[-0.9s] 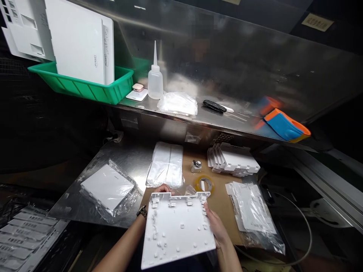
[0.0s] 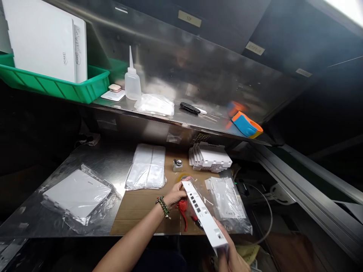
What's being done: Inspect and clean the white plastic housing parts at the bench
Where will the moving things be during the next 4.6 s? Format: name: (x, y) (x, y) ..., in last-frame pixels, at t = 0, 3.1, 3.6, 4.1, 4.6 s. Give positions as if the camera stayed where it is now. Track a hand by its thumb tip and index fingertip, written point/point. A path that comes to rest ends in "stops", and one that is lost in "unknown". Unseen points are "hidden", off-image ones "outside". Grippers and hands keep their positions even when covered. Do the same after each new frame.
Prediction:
white plastic housing: (204, 215) (230, 191) stops
white plastic housing: hidden outside (260, 189) (214, 186) (211, 191)
clear plastic bag: (196, 189) (232, 199) stops
right hand: (221, 244)/(216, 224) outside (312, 212)/(314, 198) (248, 195)/(248, 186) (236, 193)/(237, 183)

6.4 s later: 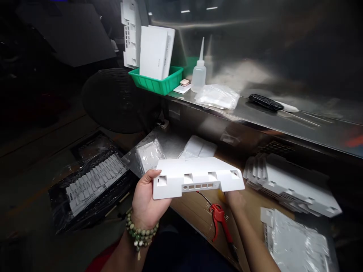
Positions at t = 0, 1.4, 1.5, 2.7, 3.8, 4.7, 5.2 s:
white plastic housing: (199, 176) (191, 170) (192, 170) (214, 182) (213, 193) (225, 199) (226, 250)
small white cleaning block: hidden (213, 195) (212, 197) (281, 193) (286, 207) (325, 228) outside
left hand: (162, 170)/(170, 156) (169, 182)/(166, 159) (169, 182)/(166, 159) (164, 198)/(178, 170) (174, 158)/(187, 160) (192, 181)/(191, 174) (181, 180)/(200, 170)
right hand: (223, 190)/(228, 189) (206, 195)/(207, 187) (203, 195)/(204, 187) (280, 192)/(273, 188) (287, 208)/(279, 201) (319, 225)/(308, 209) (341, 237)/(329, 219)

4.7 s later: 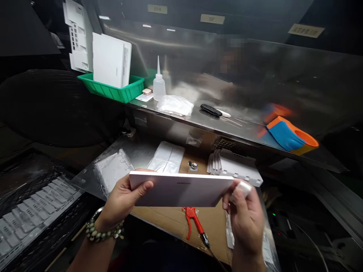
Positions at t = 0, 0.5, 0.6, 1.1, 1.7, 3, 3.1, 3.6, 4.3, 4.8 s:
white plastic housing: (181, 189) (179, 227) (178, 232) (181, 230) (166, 188) (173, 192) (178, 193) (186, 181) (171, 170) (171, 175)
small white cleaning block: (241, 190) (255, 193) (262, 195) (270, 201) (245, 183) (230, 172) (239, 170) (224, 176) (234, 188) (162, 214)
left hand: (152, 181)/(152, 176) (138, 180)/(158, 169) (131, 181)/(157, 170) (127, 178)/(153, 171) (150, 203)/(160, 194) (156, 211)/(169, 205) (157, 210)/(170, 204) (168, 198)/(173, 187) (151, 167)/(167, 159) (164, 172)/(174, 158)
right hand: (237, 189)/(233, 181) (242, 191)/(241, 183) (248, 192)/(245, 185) (254, 197)/(249, 189) (241, 183)/(246, 174) (226, 169)/(225, 166) (236, 167)/(236, 165) (232, 169)/(218, 170) (232, 182)/(230, 175) (163, 212)/(153, 206)

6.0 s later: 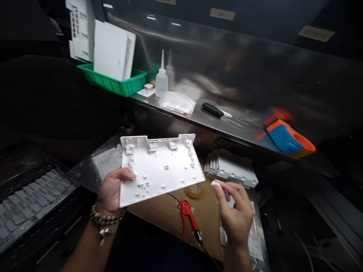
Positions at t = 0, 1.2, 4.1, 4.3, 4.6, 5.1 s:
white plastic housing: (160, 168) (163, 201) (46, 255) (30, 245) (100, 194) (180, 211)
small white cleaning block: (218, 187) (210, 170) (196, 187) stops
red air blow gun: (187, 214) (187, 214) (115, 257) (134, 235) (174, 211) hidden
left hand: (136, 177)/(146, 154) (134, 212)/(141, 174) (54, 258)/(52, 247) (54, 247)/(50, 235) (88, 214)/(91, 208) (160, 179)/(159, 179)
right hand: (219, 187)/(218, 183) (213, 168)/(210, 163) (121, 266)/(133, 255) (136, 242)/(143, 238) (170, 213)/(175, 212) (202, 219)/(195, 214)

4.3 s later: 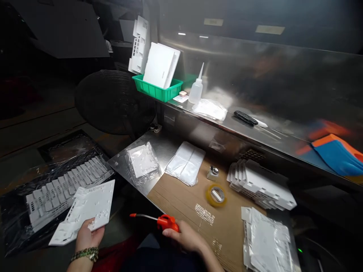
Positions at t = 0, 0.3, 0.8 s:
white plastic housing: (85, 212) (135, 182) (203, 214)
red air blow gun: (167, 223) (197, 212) hidden
left hand: (99, 218)/(96, 208) (126, 197)/(128, 192) (184, 179)/(182, 178)
right hand: (164, 232)/(168, 231) (192, 214)/(196, 215) (228, 228)/(218, 221)

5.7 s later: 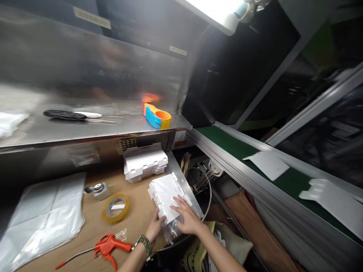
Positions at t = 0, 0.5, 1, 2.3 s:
white plastic housing: (169, 196) (172, 204) stops
white plastic housing: (268, 164) (271, 158) hidden outside
left hand: (165, 213)/(160, 206) (151, 214)/(146, 210) (77, 213)/(88, 191) unknown
right hand: (182, 218)/(172, 203) (256, 155)/(261, 155) unknown

